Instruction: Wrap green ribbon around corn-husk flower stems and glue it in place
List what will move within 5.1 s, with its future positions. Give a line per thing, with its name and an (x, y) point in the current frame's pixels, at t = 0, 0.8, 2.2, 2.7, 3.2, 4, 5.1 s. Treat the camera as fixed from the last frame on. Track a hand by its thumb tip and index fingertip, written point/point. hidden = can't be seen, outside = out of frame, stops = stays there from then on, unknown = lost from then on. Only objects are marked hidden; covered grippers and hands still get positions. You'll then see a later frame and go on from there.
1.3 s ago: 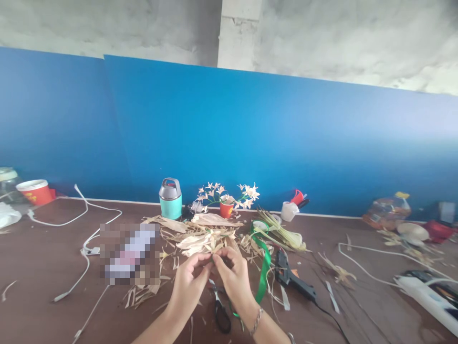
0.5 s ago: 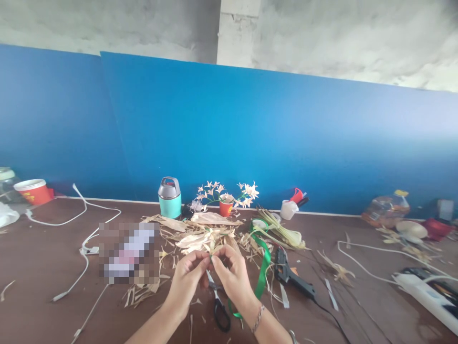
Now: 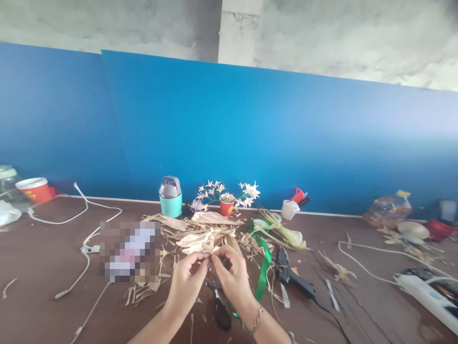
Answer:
green ribbon: (264, 271) (264, 272) (263, 274) (264, 274) (264, 274) (238, 314) (238, 303)
left hand: (209, 259)/(212, 259) (210, 256)/(208, 265) (207, 254)/(208, 262) (210, 254)/(208, 265) (212, 257)/(210, 271) (213, 271)/(208, 275) (210, 258)/(203, 263)
right hand: (215, 257)/(214, 262) (214, 257)/(212, 258) (211, 256)/(213, 258) (212, 259)/(211, 257) (216, 261)/(213, 257) (216, 270)/(216, 270) (214, 260)/(216, 263)

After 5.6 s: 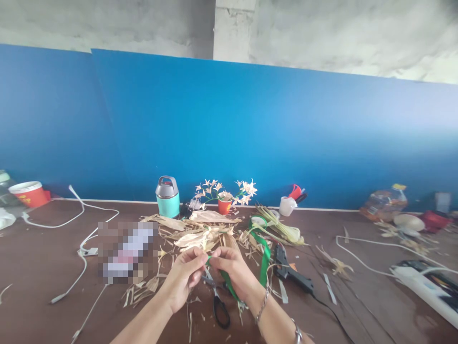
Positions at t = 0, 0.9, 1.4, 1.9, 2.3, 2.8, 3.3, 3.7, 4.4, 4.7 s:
small corn-husk flower: (207, 248) (205, 247) (206, 249) (205, 249) (206, 250) (213, 257) (213, 254) (214, 251) stops
left hand: (208, 255)/(200, 264) (206, 251)/(204, 262) (208, 254)/(207, 263) (208, 252)/(206, 265) (209, 256)/(203, 266) (213, 268)/(208, 273) (213, 268)/(209, 272) (210, 265)/(212, 271) (211, 257)/(208, 269) (211, 256)/(206, 268)

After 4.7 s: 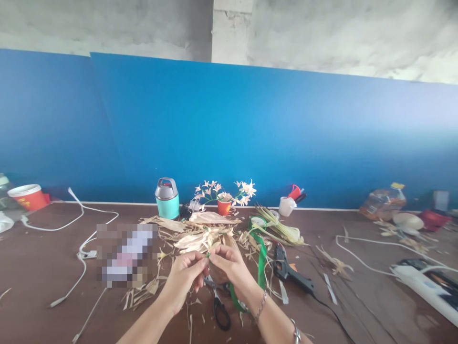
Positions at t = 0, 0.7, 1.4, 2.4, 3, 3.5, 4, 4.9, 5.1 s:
green ribbon: (261, 272) (262, 272) (261, 272) (260, 273) (260, 275) (261, 273) (242, 313) (237, 315) (238, 315)
left hand: (210, 258)/(205, 269) (210, 254)/(204, 265) (208, 259)/(205, 264) (206, 268)/(209, 270) (211, 263)/(210, 268) (208, 255)/(205, 262) (211, 262)/(205, 269) (213, 270)/(207, 273) (214, 270)/(207, 273)
right hand: (210, 253)/(212, 259) (209, 255)/(209, 258) (213, 259)/(212, 260) (210, 261)/(215, 263) (210, 257)/(217, 262) (208, 256)/(213, 260) (214, 261)/(212, 265) (211, 268)/(210, 269) (211, 267)/(212, 268)

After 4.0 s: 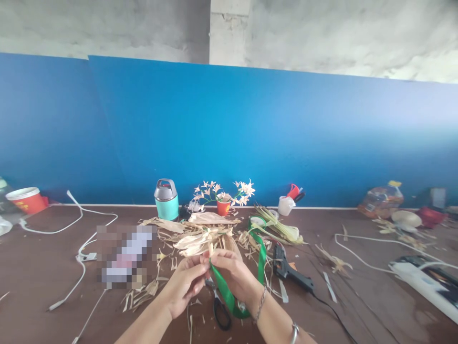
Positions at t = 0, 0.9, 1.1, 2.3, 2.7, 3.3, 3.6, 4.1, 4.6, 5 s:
green ribbon: (242, 312) (237, 314) (238, 315) (260, 272) (260, 271) (260, 272) (260, 272) (257, 273) (259, 272) (261, 269)

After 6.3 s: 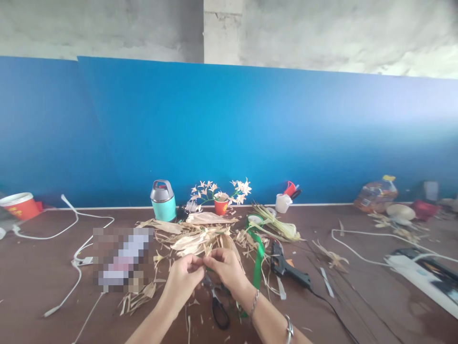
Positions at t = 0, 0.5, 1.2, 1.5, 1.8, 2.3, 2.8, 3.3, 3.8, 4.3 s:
green ribbon: (257, 271) (257, 272) (258, 270) (258, 270) (257, 269) (235, 318) (257, 272) stops
left hand: (205, 268)/(205, 270) (208, 271)/(206, 269) (207, 262)/(200, 267) (205, 260)/(200, 266) (207, 261)/(198, 270) (206, 274)/(201, 273) (208, 270)/(201, 276) (205, 259)/(200, 267) (206, 263)/(197, 271) (210, 277)/(199, 280)
right hand: (203, 258)/(209, 264) (201, 263)/(207, 265) (203, 263)/(207, 257) (203, 263)/(209, 258) (204, 264)/(209, 260) (208, 271)/(206, 270) (202, 265)/(211, 267) (205, 258)/(209, 262) (205, 263)/(211, 265) (208, 270)/(206, 268)

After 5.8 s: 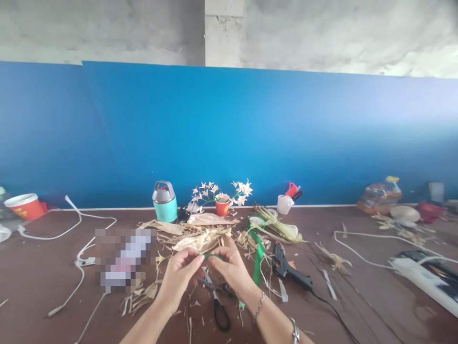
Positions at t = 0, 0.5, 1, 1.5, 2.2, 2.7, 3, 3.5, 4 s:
small corn-husk flower: (203, 249) (200, 252) (202, 253) (209, 256) (205, 253) (204, 252) (206, 254) stops
green ribbon: (257, 271) (257, 268) (256, 269) (238, 315) (257, 272) (258, 267) (258, 269) (259, 270) (258, 273)
left hand: (205, 256)/(201, 264) (204, 256)/(197, 268) (206, 263)/(199, 271) (209, 274)/(204, 278) (205, 260)/(202, 270) (207, 262)/(202, 272) (209, 265)/(201, 276) (210, 273)/(205, 278) (204, 268)/(201, 278)
right hand: (207, 258)/(210, 263) (209, 261)/(214, 267) (211, 260)/(206, 258) (208, 267)/(211, 268) (210, 261)/(207, 261) (208, 266)/(211, 269) (208, 264)/(207, 264) (207, 268)/(212, 270) (203, 262)/(210, 265)

